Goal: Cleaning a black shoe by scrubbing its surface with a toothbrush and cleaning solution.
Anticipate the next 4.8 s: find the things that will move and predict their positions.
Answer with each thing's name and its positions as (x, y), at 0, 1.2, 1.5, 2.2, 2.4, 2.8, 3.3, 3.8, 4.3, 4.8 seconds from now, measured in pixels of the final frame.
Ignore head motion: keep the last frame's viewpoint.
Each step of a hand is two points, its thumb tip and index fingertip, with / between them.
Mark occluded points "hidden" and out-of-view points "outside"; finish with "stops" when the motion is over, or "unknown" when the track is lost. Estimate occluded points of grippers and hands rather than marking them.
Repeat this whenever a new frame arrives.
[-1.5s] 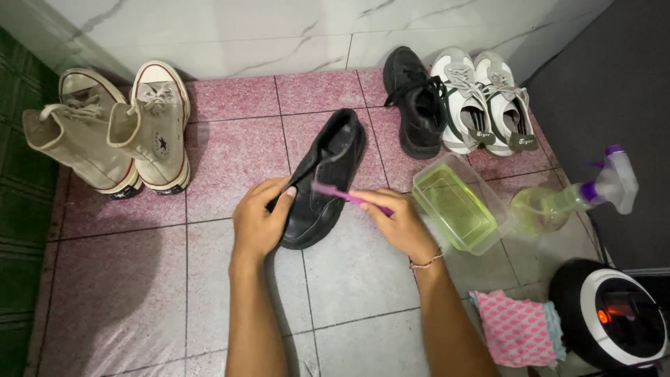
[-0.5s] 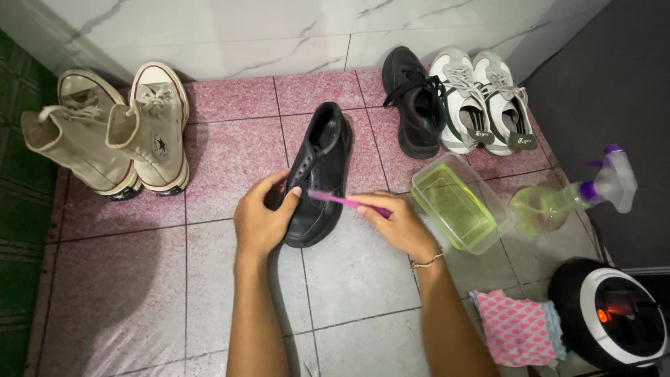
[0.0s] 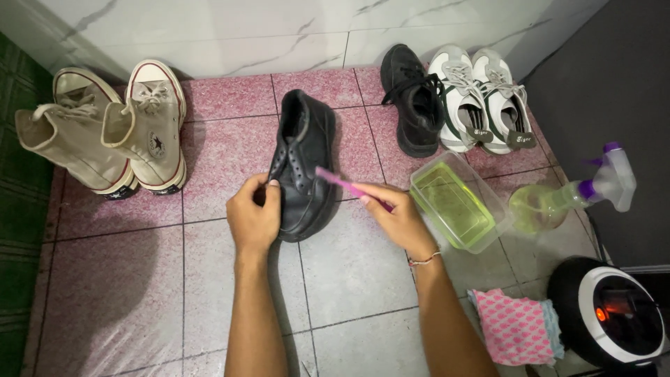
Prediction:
black leather shoe without laces: (304, 165) (304, 165) (307, 165) (309, 167) (307, 165) (305, 165) (310, 167) (313, 168) (294, 161) (290, 159)
pink toothbrush: (353, 188) (353, 190) (352, 199) (351, 198) (358, 183) (359, 186) (351, 208) (348, 212) (352, 196) (333, 178)
left hand: (274, 182)/(275, 176) (276, 181)/(270, 166) (280, 182)/(273, 166) (282, 182)/(276, 168) (280, 182)/(274, 167) (277, 182)/(273, 168) (283, 182)/(277, 170) (287, 184)/(279, 173) (284, 190)/(285, 149) (285, 187)/(290, 158)
right hand: (364, 204)/(353, 191) (363, 200)/(353, 187) (363, 207)/(351, 196) (361, 209)/(350, 198) (367, 203)/(357, 191) (368, 201)/(359, 188) (362, 214)/(349, 205) (361, 224)/(348, 215) (362, 206)/(351, 193) (324, 237)/(342, 177)

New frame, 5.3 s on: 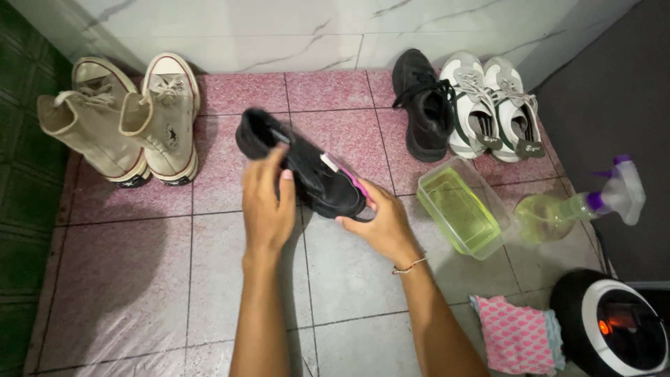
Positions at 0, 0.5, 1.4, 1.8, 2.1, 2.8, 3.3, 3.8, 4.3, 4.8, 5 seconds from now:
black leather shoe without laces: (303, 165) (301, 172) (310, 177) (296, 169) (294, 170) (295, 181) (292, 178) (290, 176) (287, 179) (296, 165) (302, 160)
pink toothbrush: (349, 177) (352, 180) (393, 159) (371, 169) (341, 189) (360, 184) (373, 183) (370, 185) (373, 192) (372, 182) (363, 181)
left hand: (286, 174)/(286, 144) (274, 174)/(235, 144) (264, 177)/(238, 161) (256, 176)/(232, 162) (251, 175)/(229, 160) (251, 186)/(233, 159) (246, 187)/(247, 181) (244, 190)/(244, 177) (243, 189)/(242, 175) (259, 187)/(249, 170) (272, 176)/(255, 176)
right hand: (339, 224)/(353, 178) (353, 231)/(360, 184) (379, 188)/(382, 165) (383, 191)/(381, 166) (357, 208)/(343, 188) (375, 202)/(364, 182) (387, 204)/(375, 179) (385, 204)/(373, 181) (387, 211)/(372, 190) (383, 200)/(373, 175) (373, 199)/(363, 174)

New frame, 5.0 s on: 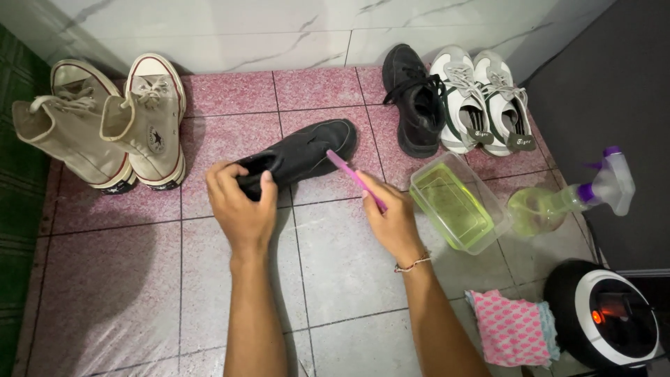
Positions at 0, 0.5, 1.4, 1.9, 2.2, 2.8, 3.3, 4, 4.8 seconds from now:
black leather shoe without laces: (293, 159) (297, 164) (294, 169) (295, 170) (294, 168) (291, 169) (291, 169) (291, 169) (282, 171)
pink toothbrush: (356, 179) (372, 170) (368, 177) (374, 177) (373, 177) (369, 183) stops
left hand: (263, 177)/(245, 177) (251, 169)/(240, 181) (246, 167)/(235, 164) (244, 168)/(235, 164) (244, 168)/(234, 164) (239, 167)/(231, 163) (239, 168)/(231, 164) (240, 168)/(231, 164) (235, 167)/(210, 183)
right hand: (366, 196)/(355, 171) (383, 190)/(376, 167) (381, 197)/(371, 176) (385, 196)/(377, 174) (382, 197)/(373, 177) (379, 202)/(368, 182) (376, 203)/(365, 182) (375, 205)/(364, 186) (380, 201)/(370, 182)

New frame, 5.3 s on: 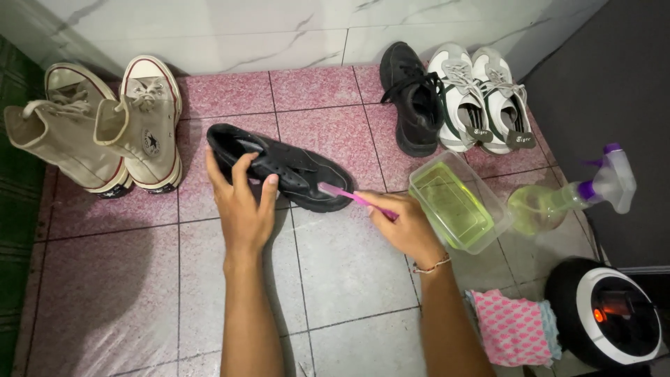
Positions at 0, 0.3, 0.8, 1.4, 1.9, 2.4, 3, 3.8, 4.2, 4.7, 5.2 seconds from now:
black leather shoe without laces: (281, 168) (282, 167) (283, 168) (281, 168) (282, 167) (282, 168) (278, 171) (290, 176) (301, 162) (315, 167) (313, 168)
pink toothbrush: (358, 199) (363, 189) (366, 189) (362, 208) (370, 196) (370, 196) (373, 173) (352, 175) (326, 190) (321, 201) (350, 175)
left hand: (273, 174)/(254, 153) (275, 174)/(253, 155) (276, 175)/(251, 152) (277, 175)/(252, 154) (277, 174)/(252, 154) (277, 175)/(252, 154) (278, 183)/(250, 177) (257, 185)/(215, 163) (250, 168)/(247, 168) (266, 185)/(261, 208) (258, 182)/(272, 196)
right hand: (373, 213)/(357, 196) (380, 206)/(365, 187) (381, 207)/(366, 187) (377, 222)/(359, 205) (384, 216)/(371, 198) (380, 215)/(368, 195) (363, 202)/(374, 164) (361, 194)/(363, 163) (349, 207)/(330, 189) (341, 210)/(324, 197) (364, 188)/(353, 174)

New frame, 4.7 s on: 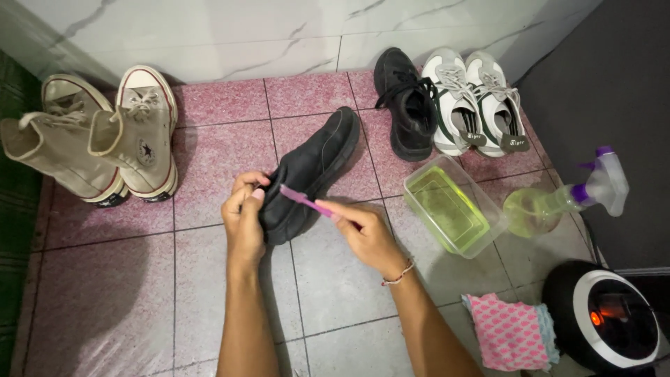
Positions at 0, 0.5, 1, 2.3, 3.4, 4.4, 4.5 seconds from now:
pink toothbrush: (315, 206) (344, 180) (326, 195) (340, 193) (330, 196) (317, 218) (316, 213)
left hand: (260, 191)/(256, 214) (251, 188)/(265, 202) (256, 190)/(265, 202) (247, 185)/(262, 199) (252, 186)/(265, 198) stops
right hand: (334, 216)/(318, 202) (358, 192)/(347, 179) (343, 203)/(336, 198) (359, 203)/(351, 197) (349, 206)/(338, 201) (333, 218)/(326, 219) (333, 214)/(327, 213)

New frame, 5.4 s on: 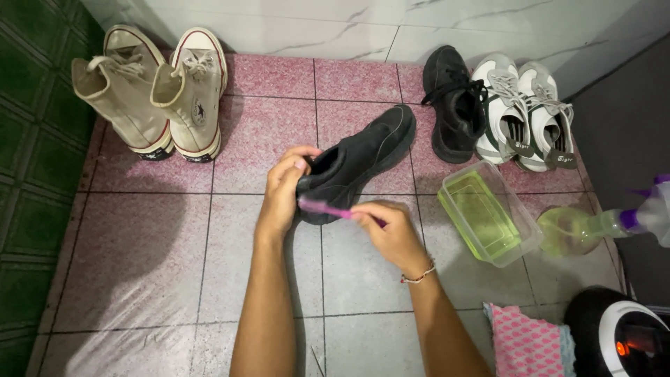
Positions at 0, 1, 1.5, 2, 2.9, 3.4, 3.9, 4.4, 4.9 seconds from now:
pink toothbrush: (341, 213) (346, 200) (368, 180) (374, 180) (392, 174) (393, 173) (391, 173) (374, 193) (358, 194)
left hand: (303, 161)/(307, 181) (303, 162)/(308, 180) (302, 162)/(308, 180) (297, 160)/(307, 180) (288, 154)/(300, 178) stops
right hand: (352, 212)/(347, 211) (365, 202)/(358, 204) (385, 193)/(376, 190) (391, 192)/(383, 189) (408, 185)/(401, 186) (409, 185)/(402, 184) (405, 188)/(398, 188) (389, 202)/(382, 198) (371, 202)/(367, 195)

